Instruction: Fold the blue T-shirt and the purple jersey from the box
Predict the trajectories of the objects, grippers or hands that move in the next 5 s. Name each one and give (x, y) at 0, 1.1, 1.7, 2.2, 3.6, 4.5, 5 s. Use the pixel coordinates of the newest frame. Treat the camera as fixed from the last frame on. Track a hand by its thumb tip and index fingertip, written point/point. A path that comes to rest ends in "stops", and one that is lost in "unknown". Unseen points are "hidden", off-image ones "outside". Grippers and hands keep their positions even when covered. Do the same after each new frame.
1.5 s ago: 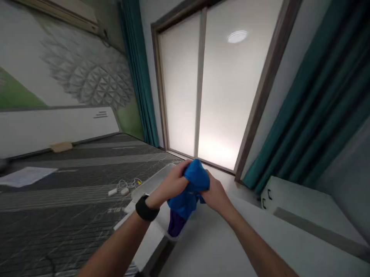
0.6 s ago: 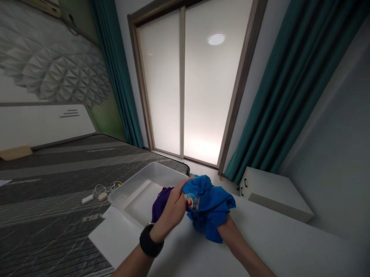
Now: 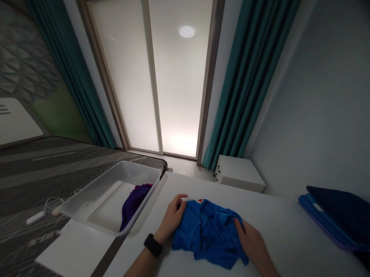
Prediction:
blue T-shirt: (207, 231) (219, 243) (217, 236) (222, 229) (225, 222) (221, 246) (218, 231)
left hand: (186, 201)/(188, 198) (184, 204)/(182, 214) (180, 198)/(182, 205) (198, 222)/(203, 211) (197, 195)/(199, 184) (190, 252)/(193, 242) (193, 207)/(194, 195)
right hand: (237, 218)/(235, 224) (269, 234)/(257, 226) (243, 239)/(236, 230) (238, 244)/(227, 224) (244, 209)/(237, 210) outside (244, 231)/(239, 215)

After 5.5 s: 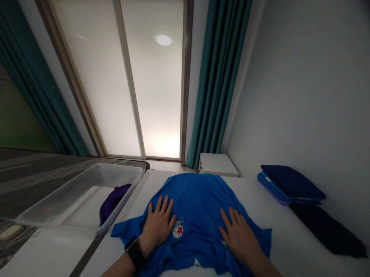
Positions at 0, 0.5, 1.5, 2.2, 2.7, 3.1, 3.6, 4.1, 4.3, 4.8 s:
blue T-shirt: (197, 219) (196, 219) (196, 212) (197, 216) (195, 214) (196, 211) (196, 211) (191, 209) (192, 210) (195, 209)
left hand: (175, 216)/(174, 201) (172, 181)/(169, 180) (166, 170)/(168, 169) (183, 180)/(179, 178) unknown
right hand: (219, 228)/(221, 211) (222, 184)/(222, 180) (222, 189)/(218, 185) (223, 191)/(221, 188) (225, 191)/(221, 187) (223, 182)/(223, 173) (221, 192)/(225, 184) (206, 193)/(207, 183) (213, 190)/(216, 181) (205, 195)/(206, 186)

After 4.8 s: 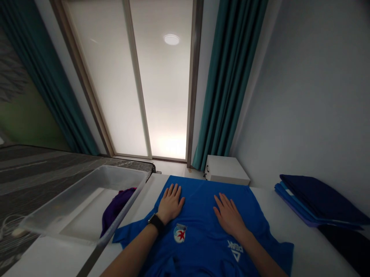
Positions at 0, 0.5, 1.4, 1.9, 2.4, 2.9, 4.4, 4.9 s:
left hand: (183, 198)/(181, 188) (167, 180)/(166, 177) (164, 173)/(163, 174) (170, 187)/(169, 180) (169, 188)/(167, 179) (170, 187)/(167, 179) (177, 186)/(174, 177) (177, 185)/(173, 177)
right hand: (214, 207)/(215, 196) (201, 213)/(202, 199) (204, 214)/(206, 201) (208, 210)/(210, 198) (174, 187)/(175, 180) (195, 189)/(198, 182) (232, 194)/(235, 186) (226, 195)/(230, 187)

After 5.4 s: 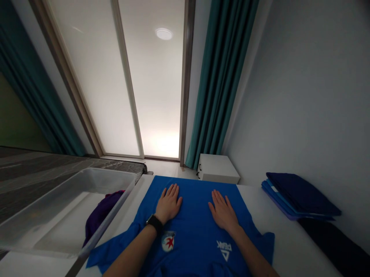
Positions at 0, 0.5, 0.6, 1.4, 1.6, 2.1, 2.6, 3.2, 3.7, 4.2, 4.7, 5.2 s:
blue T-shirt: (194, 223) (193, 226) (193, 228) (194, 224) (193, 222) (197, 235) (197, 237) (197, 239) (197, 245) (196, 236) (196, 239) (195, 240)
left hand: (182, 197)/(181, 186) (190, 220)/(190, 203) (189, 218)/(190, 202) (186, 227)/(186, 209) (185, 227)/(186, 209) outside/(188, 248) outside/(194, 261) outside outside outside/(196, 263) outside/(194, 270) outside/(193, 270)
right hand: (208, 201)/(212, 191) (196, 226)/(199, 208) (196, 233)/(199, 212) (198, 230)/(200, 209) (199, 231)/(201, 210) outside/(203, 249) outside outside outside outside/(194, 257) outside/(189, 268) outside/(191, 256)

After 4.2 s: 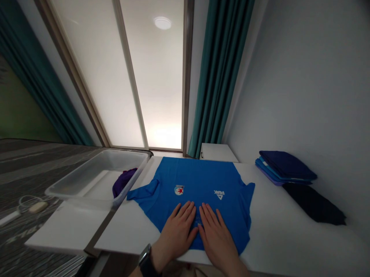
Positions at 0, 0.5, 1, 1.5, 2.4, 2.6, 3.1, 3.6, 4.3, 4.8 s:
left hand: (196, 229)/(199, 208) (194, 237)/(197, 211) (193, 235)/(197, 211) (194, 237)/(197, 211) (175, 231)/(181, 213) (171, 229)/(178, 211) (171, 230)/(178, 211) (223, 216)/(227, 202) (236, 199)/(239, 198) (236, 198)/(239, 198)
right hand: (200, 225)/(197, 207) (197, 230)/(193, 211) (199, 221)/(195, 206) (201, 231)/(200, 211) (202, 231)/(203, 211) (201, 229)/(202, 210) (194, 226)/(193, 208) (227, 219)/(224, 205) (248, 211)/(245, 199) (259, 199)/(250, 192)

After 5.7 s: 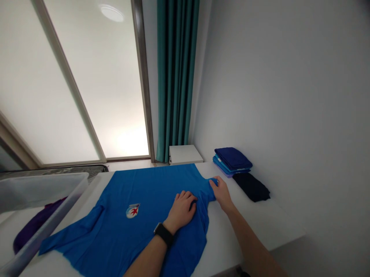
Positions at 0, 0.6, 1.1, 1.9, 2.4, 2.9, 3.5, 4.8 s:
left hand: (194, 204)/(197, 202) (195, 206)/(198, 203) (205, 215)/(200, 200) (208, 227)/(200, 201) unknown
right hand: (211, 179)/(210, 181) (221, 191)/(217, 183) (223, 194)/(220, 186) (210, 197)/(209, 185) (209, 195)/(208, 183) (202, 203)/(209, 191) (205, 203)/(211, 190) (210, 184)/(205, 181)

